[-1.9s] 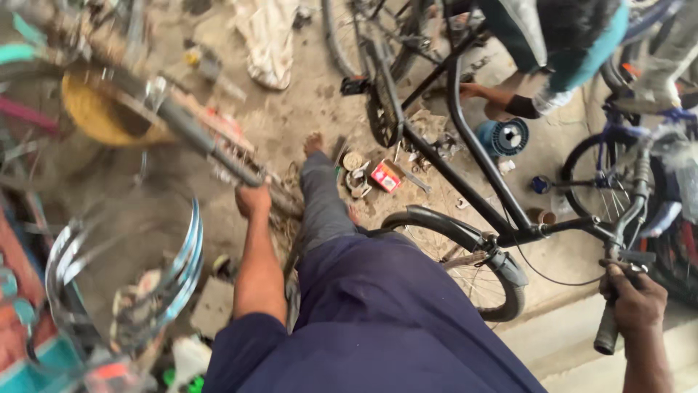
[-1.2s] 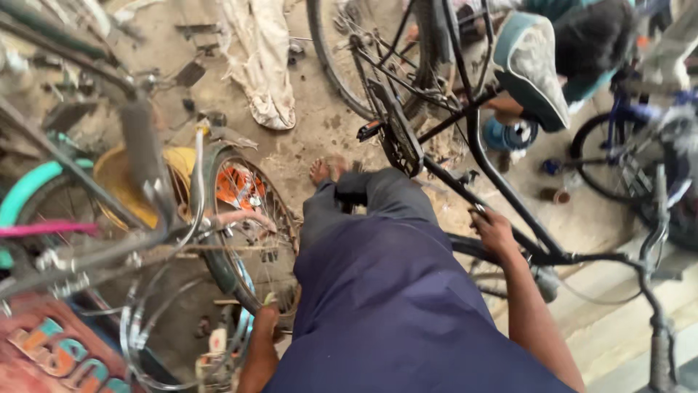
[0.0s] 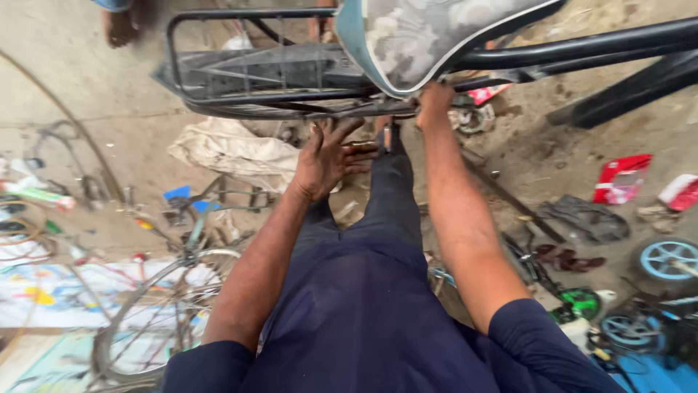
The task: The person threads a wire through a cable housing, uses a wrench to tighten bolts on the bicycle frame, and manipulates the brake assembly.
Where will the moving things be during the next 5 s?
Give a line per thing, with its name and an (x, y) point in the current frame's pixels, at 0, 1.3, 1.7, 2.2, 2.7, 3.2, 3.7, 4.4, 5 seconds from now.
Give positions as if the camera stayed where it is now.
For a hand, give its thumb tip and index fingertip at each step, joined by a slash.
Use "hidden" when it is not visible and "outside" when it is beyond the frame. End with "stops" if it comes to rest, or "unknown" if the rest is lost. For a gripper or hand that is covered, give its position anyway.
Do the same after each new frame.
small silver open-end wrench: hidden (472, 65) (471, 69) (449, 85) (430, 98) (414, 110) (394, 104) stops
left hand: (312, 118)/(363, 114) (367, 89)/(367, 64) (363, 87)/(364, 66) (361, 88)/(364, 66) (363, 86)/(364, 62) (363, 94)/(365, 70) (366, 104)/(373, 96) stops
right hand: (428, 67)/(430, 62) (463, 58)/(458, 60) (462, 58)/(456, 60) (462, 61)/(451, 72) (427, 66)/(428, 71) (397, 111)/(398, 109) (382, 104)/(381, 100) (381, 103)/(378, 96) (380, 102)/(377, 95)

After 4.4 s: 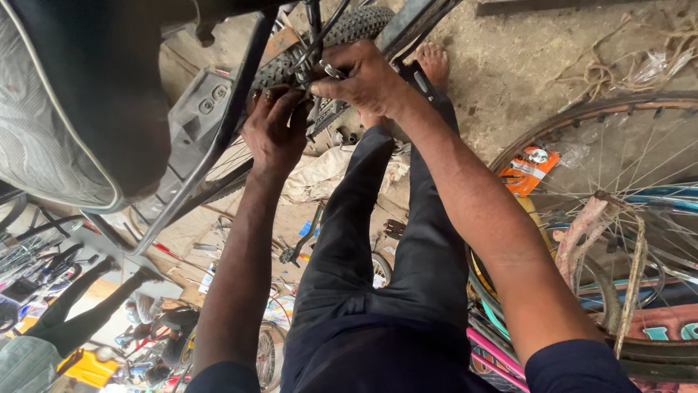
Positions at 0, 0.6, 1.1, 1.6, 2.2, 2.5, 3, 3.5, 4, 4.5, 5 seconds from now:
small silver open-end wrench: (330, 71) (338, 69) (338, 71) (336, 73) (337, 71) (338, 66) (336, 70) (336, 78) (343, 95) (326, 96) (345, 81)
right hand: (314, 95)/(315, 82) (316, 93)/(315, 82) (315, 97)/(316, 84) (314, 95)/(321, 88) (314, 92)/(316, 82) (315, 90)/(314, 80) (311, 89)/(313, 78) (313, 87)/(318, 75) (330, 86)/(334, 83) (314, 83)/(322, 87) (332, 84)/(337, 82)

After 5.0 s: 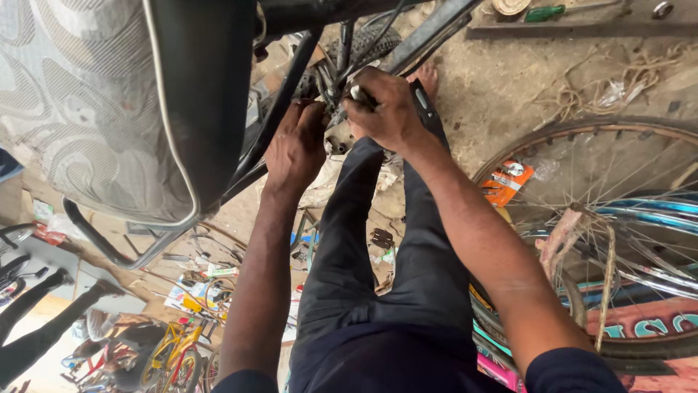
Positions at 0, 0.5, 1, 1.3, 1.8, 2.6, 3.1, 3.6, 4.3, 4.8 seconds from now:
small silver open-end wrench: (359, 96) (359, 114) (359, 134) (350, 129) (351, 129) (345, 130) (342, 133) (343, 135) (344, 131) (328, 123)
right hand: (346, 98)/(350, 96) (352, 107)/(334, 102) (355, 110)/(357, 102) (343, 121)/(353, 106) (345, 115)/(355, 101) (337, 116)/(351, 105) (335, 118)/(350, 109) (335, 120)/(348, 110) (337, 119)/(350, 111) (335, 110)/(336, 102)

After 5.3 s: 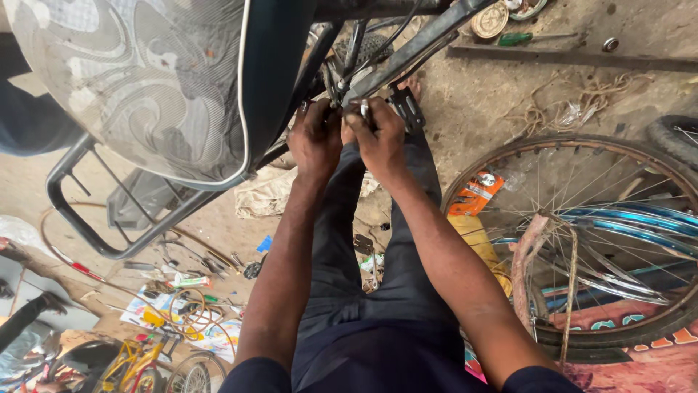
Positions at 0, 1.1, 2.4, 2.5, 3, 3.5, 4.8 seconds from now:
small silver open-end wrench: (365, 111) (359, 100) (383, 123) (383, 126) (380, 126) (379, 128) (427, 109)
left hand: (335, 113)/(330, 105) (323, 119)/(313, 93) (332, 114)/(336, 104) (332, 114)/(335, 103) (330, 114)/(334, 102) (333, 114)/(337, 102) (336, 122)/(331, 93)
right hand: (352, 116)/(356, 109) (358, 108)/(356, 96) (354, 116)/(362, 113) (353, 117)/(360, 113) (351, 118)/(358, 114) (350, 116)/(357, 114) (418, 104)/(421, 100)

